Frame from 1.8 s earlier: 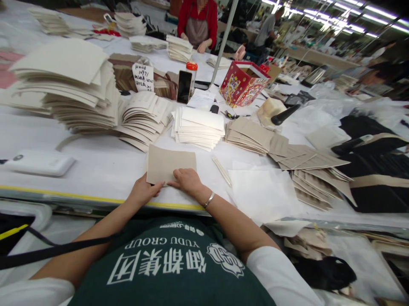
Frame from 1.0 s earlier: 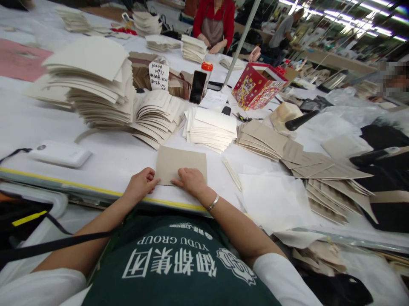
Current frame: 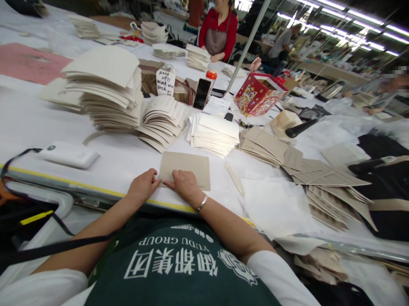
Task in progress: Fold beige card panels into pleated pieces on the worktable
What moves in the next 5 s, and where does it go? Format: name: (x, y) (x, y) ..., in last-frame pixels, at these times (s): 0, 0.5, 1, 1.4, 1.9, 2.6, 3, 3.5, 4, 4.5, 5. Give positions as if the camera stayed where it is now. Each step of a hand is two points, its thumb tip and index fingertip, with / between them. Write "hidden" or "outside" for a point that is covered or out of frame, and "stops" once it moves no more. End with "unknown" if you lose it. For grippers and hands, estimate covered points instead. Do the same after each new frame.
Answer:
beige card panel: (185, 170) (185, 169) (186, 165) (186, 174) (185, 173) (184, 174) (184, 175) (185, 178) (185, 180) (182, 179) (187, 180)
left hand: (159, 180)/(158, 177) (174, 193)/(175, 187) (169, 183)/(171, 180) (175, 193)/(177, 191) (179, 188)/(170, 183) (186, 183)/(189, 177) (187, 176)/(189, 170) (173, 172)/(172, 168) (183, 172)/(184, 162) (178, 173)/(178, 158) (178, 172)/(180, 162)
right hand: (163, 181)/(174, 177) (207, 193)/(201, 186) (202, 189)/(196, 184) (195, 197)/(192, 195) (191, 194)/(199, 189) (189, 185)/(191, 179) (192, 179)/(194, 174) (199, 178)/(202, 176) (194, 175)/(196, 167) (190, 172)/(191, 166) (194, 196)/(203, 183)

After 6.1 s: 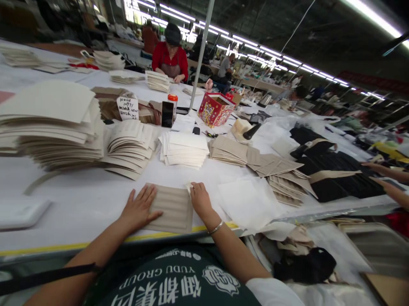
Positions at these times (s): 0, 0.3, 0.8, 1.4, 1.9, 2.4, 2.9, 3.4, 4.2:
beige card panel: (166, 208) (165, 207) (166, 208) (173, 204) stops
cream folding stick: (190, 189) (181, 189) (217, 202) (207, 184) (203, 186) (200, 183) (210, 205) (195, 177) (182, 177)
left hand: (161, 209)/(157, 189) (160, 209)/(158, 195) (175, 212)/(171, 193) (182, 223)/(178, 200) (178, 229)/(179, 204) (180, 232)/(179, 205) (165, 229)/(167, 197) (165, 229)/(166, 202) (165, 230)/(168, 207)
right hand: (191, 189)/(190, 183) (180, 195)/(183, 189) (218, 196)/(215, 195) (202, 181)/(202, 183) (197, 188)/(197, 193) (192, 186)/(192, 191) (201, 205)/(200, 210) (185, 183)/(184, 183) (178, 186)/(175, 186)

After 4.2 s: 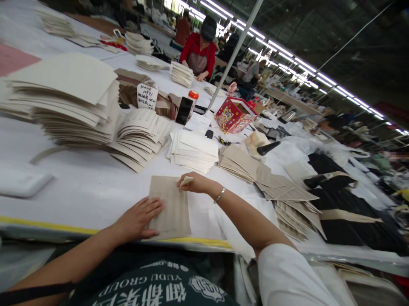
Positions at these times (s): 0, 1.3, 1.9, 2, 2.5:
cream folding stick: (185, 182) (209, 231) (204, 216) (203, 214) (194, 189)
left hand: (156, 232)/(164, 208) (162, 211)/(171, 202) (167, 228)/(173, 202) stops
right hand: (179, 189)/(176, 189) (197, 234)/(195, 235) unknown

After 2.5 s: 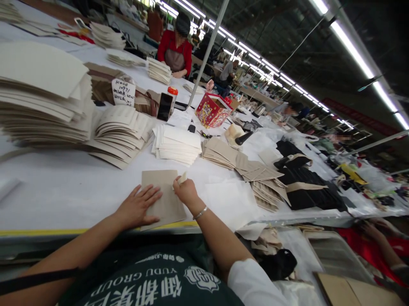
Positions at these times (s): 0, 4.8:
cream folding stick: (181, 179) (157, 181)
left hand: (158, 219)/(162, 195) (146, 212)/(148, 182)
right hand: (177, 185)/(175, 188) (151, 186)/(150, 190)

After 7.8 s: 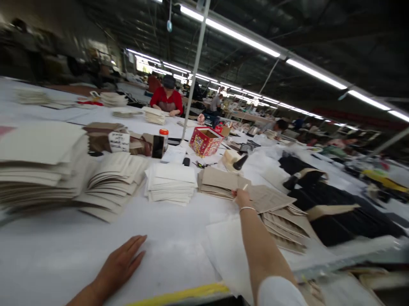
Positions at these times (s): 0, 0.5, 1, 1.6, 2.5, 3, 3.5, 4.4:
cream folding stick: (243, 190) (210, 202) (209, 206) (209, 210) stops
slotted cream panel: hidden (120, 172) (115, 167) (109, 230) (51, 257) (63, 254) stops
slotted cream panel: hidden hidden hidden hidden hidden (133, 279) (143, 288) outside
beige card panel with white backing: hidden (170, 176) (170, 176) (170, 176) (170, 176) (170, 176) (168, 173) (151, 248)
left hand: (140, 254)/(146, 238) (116, 179)/(113, 166) (109, 183)/(113, 183) (114, 263)/(124, 260) (69, 279)/(57, 258) (127, 286)/(149, 279) unknown
right hand: (235, 186)/(235, 184) (211, 207)/(212, 204) unknown

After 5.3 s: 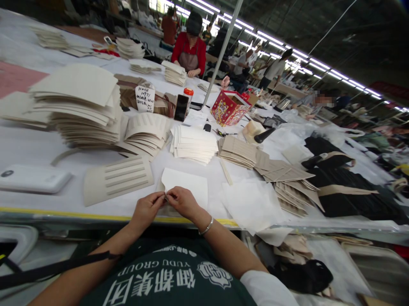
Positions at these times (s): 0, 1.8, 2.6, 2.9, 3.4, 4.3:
beige card panel with white backing: (186, 187) (193, 191) (183, 191) (187, 189) stops
left hand: (164, 197)/(167, 196) (178, 199)/(189, 185) (177, 189)/(169, 182) (176, 194)/(169, 184) (176, 195)/(168, 187) (175, 195)/(167, 188)
right hand: (167, 197)/(166, 199) (195, 214)/(199, 192) (203, 207)/(198, 197) (206, 196)/(207, 195) (208, 205)/(212, 200) (209, 205)/(210, 201)

